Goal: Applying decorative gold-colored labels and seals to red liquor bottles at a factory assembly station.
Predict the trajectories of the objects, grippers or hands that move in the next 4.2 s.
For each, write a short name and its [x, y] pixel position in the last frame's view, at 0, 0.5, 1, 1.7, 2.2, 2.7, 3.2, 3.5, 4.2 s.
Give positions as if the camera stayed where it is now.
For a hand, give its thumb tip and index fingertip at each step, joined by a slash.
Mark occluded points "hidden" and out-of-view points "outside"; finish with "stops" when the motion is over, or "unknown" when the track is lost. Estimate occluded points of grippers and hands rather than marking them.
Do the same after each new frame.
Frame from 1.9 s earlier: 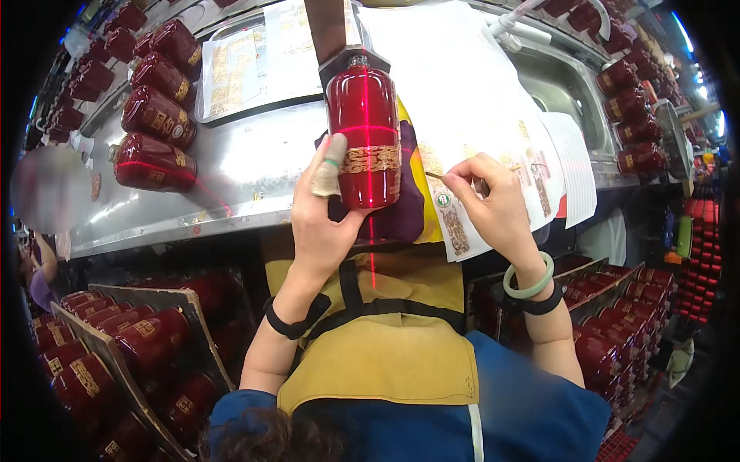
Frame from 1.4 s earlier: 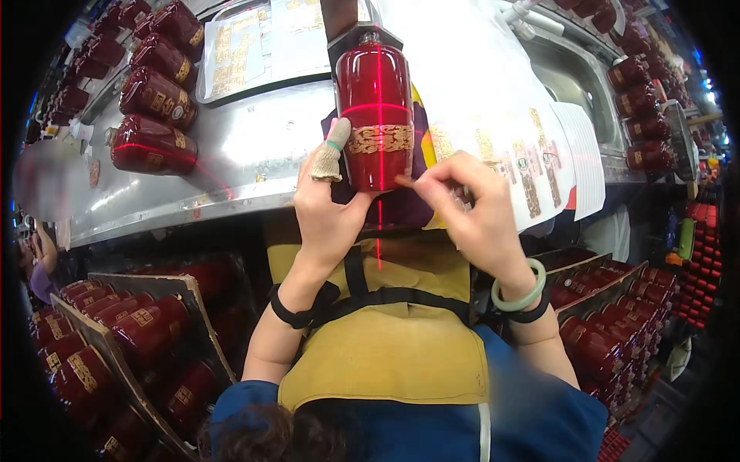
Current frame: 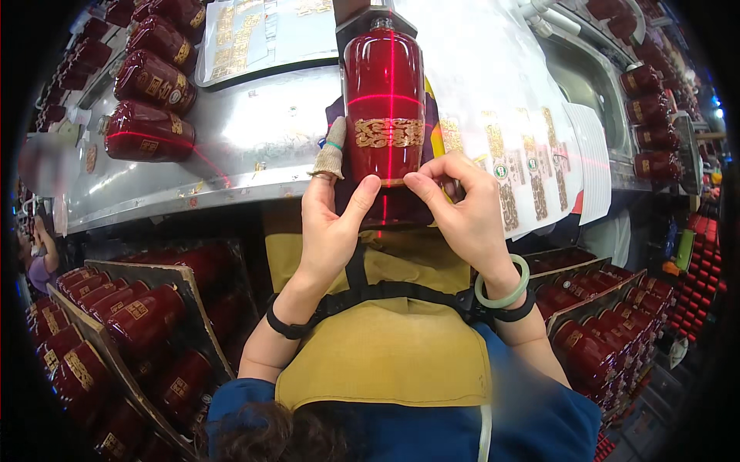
left hand: [377, 178]/[342, 126] [364, 180]/[332, 130] [360, 171]/[361, 153] [371, 176]/[367, 154] [356, 176]/[355, 155] [359, 179]/[357, 161] [368, 178]/[368, 160] [384, 180]/[388, 172] [383, 178]/[375, 159]

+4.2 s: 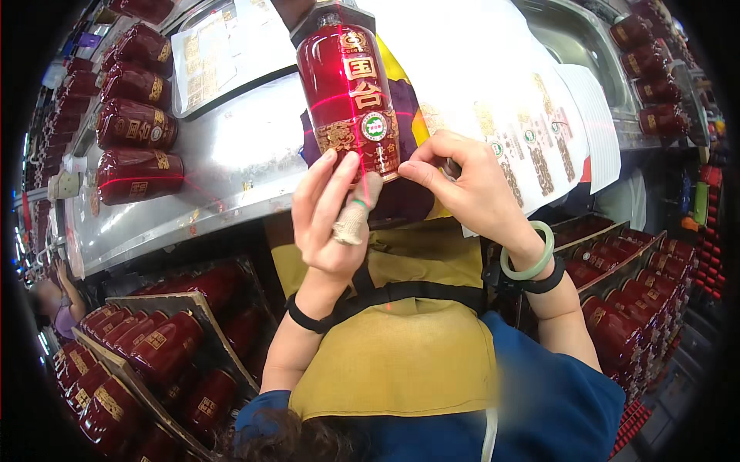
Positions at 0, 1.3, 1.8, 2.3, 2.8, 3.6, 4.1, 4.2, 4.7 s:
thin gold decal strip: [388, 177] [390, 176] [387, 176] [378, 180] [373, 180] [371, 182] [378, 179] [375, 179] [370, 180]
small dark scraper card: [451, 169] [452, 169] [453, 169] [451, 169] [449, 167] [442, 170] [454, 159] [447, 162] [434, 162]
left hand: [366, 178]/[351, 162] [372, 180]/[355, 164] [362, 178]/[353, 165] [338, 185]/[327, 166] [343, 180]/[327, 166] [340, 184]/[322, 165] [347, 178]/[339, 160] [339, 182]/[324, 159] [338, 183]/[322, 161]
right hand: [406, 170]/[416, 168] [408, 169]/[418, 167] [411, 169]/[420, 167] [408, 168]/[417, 166] [404, 169]/[414, 167] [394, 172]/[406, 169] [408, 156]/[420, 156] [405, 158]/[411, 157] [385, 167]/[398, 166]

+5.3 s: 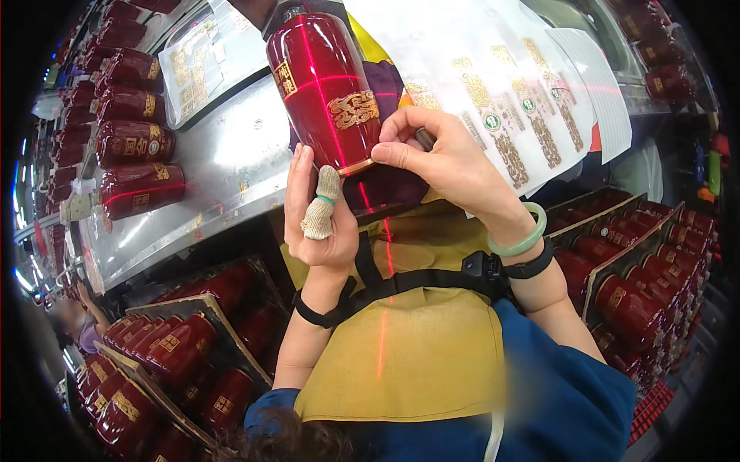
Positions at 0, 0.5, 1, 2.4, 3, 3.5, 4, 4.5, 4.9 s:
thin gold decal strip: [356, 166] [353, 169] [343, 175] hidden [343, 170] [367, 161] [376, 157] [349, 172] [344, 178]
small dark scraper card: [423, 139] [421, 140] [441, 178] [399, 176] [390, 176] [438, 143] [434, 130] [312, 152] [319, 154]
left hand: [327, 175]/[306, 156] [331, 174]/[304, 158] [360, 176]/[309, 156] [346, 159]/[338, 126] [327, 176]/[303, 130] [341, 166]/[341, 156] [345, 169]/[346, 146] [349, 165]/[293, 121] [352, 169]/[299, 123]
right hand: [371, 153]/[382, 148] [371, 155]/[381, 150] [415, 136]/[396, 127] [393, 143]/[391, 136] [387, 143]/[389, 135] [440, 113]/[438, 110] [435, 100]/[427, 88] [338, 155]/[323, 135] [350, 142]/[327, 140]

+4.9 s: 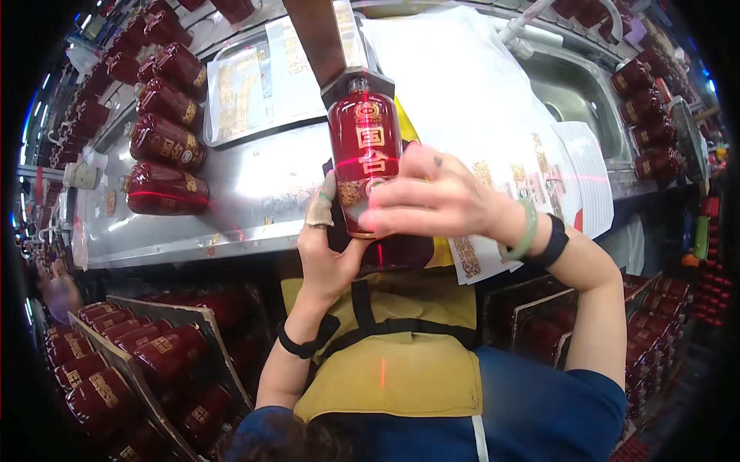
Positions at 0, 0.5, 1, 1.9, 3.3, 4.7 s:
red liquor bottle with gold labels: [368, 159] [369, 163] [373, 169] [635, 153] [652, 162] hidden
thin gold decal strip: [364, 236] [378, 233] [379, 237] hidden hidden hidden
small dark scraper card: [360, 216] [370, 272] [415, 116] hidden hidden [599, 115]
left hand: [371, 228]/[336, 179] [376, 245]/[328, 173] [361, 129]/[361, 136] [419, 168]/[393, 97] [347, 157]/[345, 135] [139, 64]/[140, 46]
right hand: [384, 211]/[371, 207] [398, 262]/[390, 259] [424, 130]/[417, 100] [658, 134]/[655, 134] [658, 116]/[661, 122] [585, 115]/[593, 105]

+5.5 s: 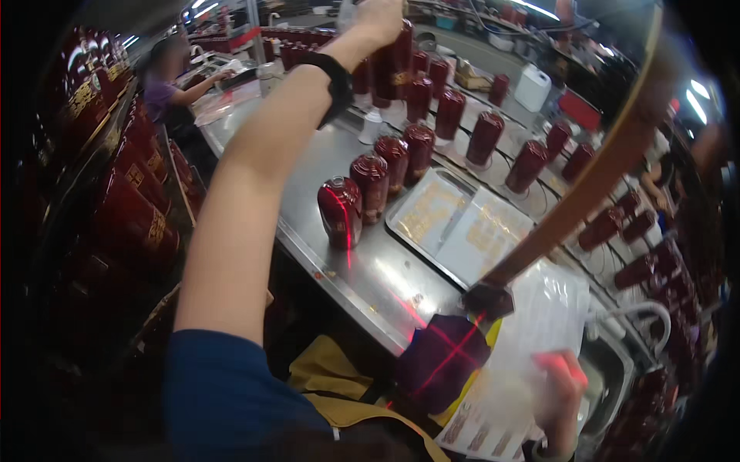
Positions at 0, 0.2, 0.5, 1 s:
small dark scraper card: [566, 357] [549, 337] [518, 367] [475, 401]
red liquor bottle with gold band: [391, 64] [392, 95] [448, 290] [455, 370]
left hand: [392, 13]/[386, 10] [392, 23]/[393, 28] [493, 192]/[485, 201] [481, 309]/[491, 273]
right hand: [532, 379]/[538, 363] [520, 325]/[523, 312] [468, 314]/[473, 263] [476, 357]/[460, 343]

